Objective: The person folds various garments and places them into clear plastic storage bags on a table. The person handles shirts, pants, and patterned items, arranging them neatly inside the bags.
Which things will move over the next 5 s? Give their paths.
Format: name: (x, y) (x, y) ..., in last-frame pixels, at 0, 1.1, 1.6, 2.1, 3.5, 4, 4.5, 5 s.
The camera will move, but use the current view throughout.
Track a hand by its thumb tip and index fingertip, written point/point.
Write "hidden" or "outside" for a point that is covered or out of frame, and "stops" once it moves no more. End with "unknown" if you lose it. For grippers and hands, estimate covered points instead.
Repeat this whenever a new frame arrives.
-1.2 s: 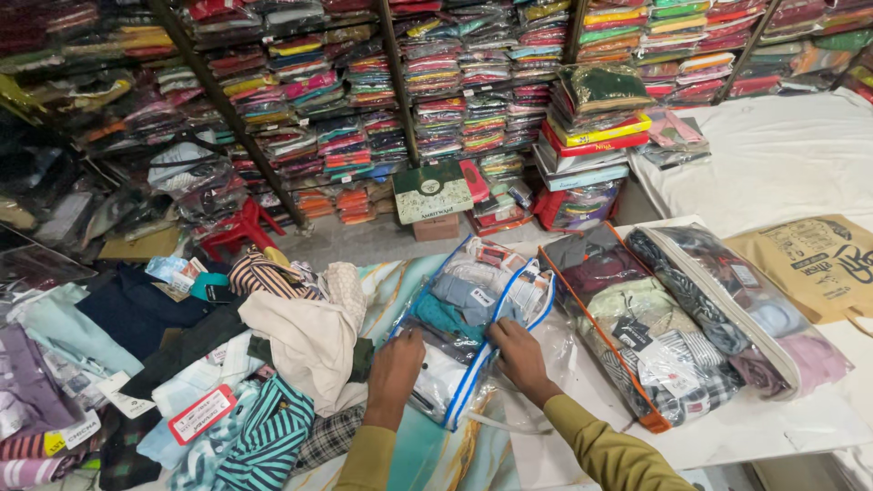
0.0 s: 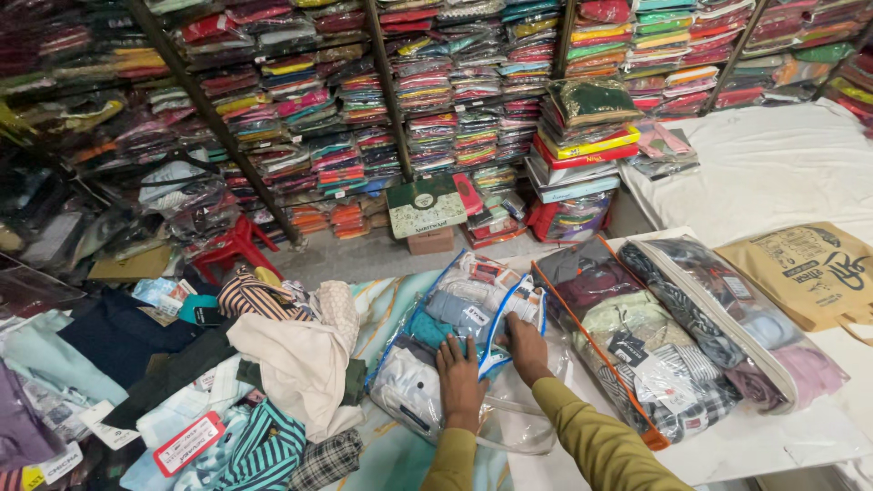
clear storage bag with blue trim, filled with shirts: (454, 341) (450, 337) (455, 340) (459, 363) (500, 347) (635, 284) (657, 307) (637, 277)
left hand: (485, 380)/(466, 333) (481, 364)/(469, 338) (476, 366)/(472, 353) (463, 409)/(463, 387) (542, 297)/(534, 300) (567, 147)/(572, 172) (608, 283)/(566, 276) (569, 308)/(553, 305)
right hand: (498, 335)/(510, 325) (490, 364)/(496, 352) (513, 352)/(503, 343) (595, 313)/(596, 304) (551, 349)/(524, 349) (696, 326)/(686, 312) (829, 320)/(822, 309) outside/(841, 310)

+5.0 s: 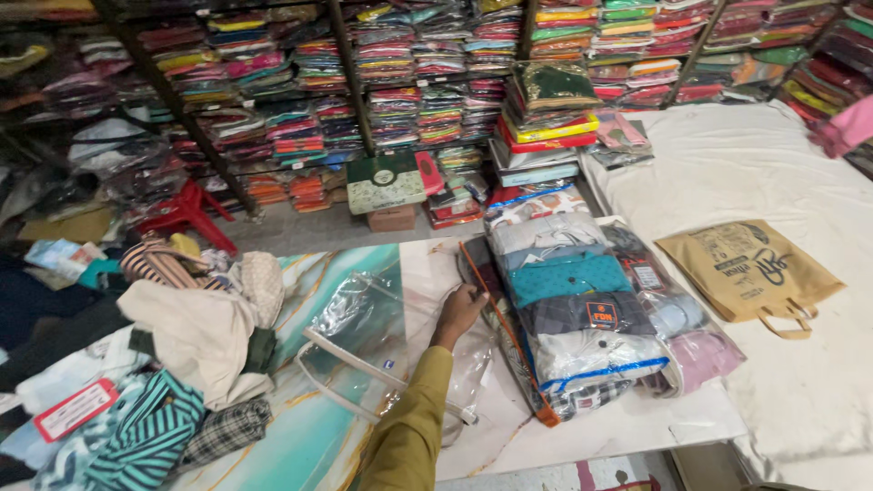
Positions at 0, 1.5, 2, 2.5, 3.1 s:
folded black garment: (61, 341) (61, 341) (51, 327) outside (169, 376)
left hand: (488, 295)/(476, 291) (128, 358)/(137, 344) (40, 360)/(5, 339) outside (146, 380)/(138, 331)
right hand: (713, 320)/(689, 304) (73, 421)/(58, 372) (1, 356)/(12, 360) outside (117, 365)/(171, 315)

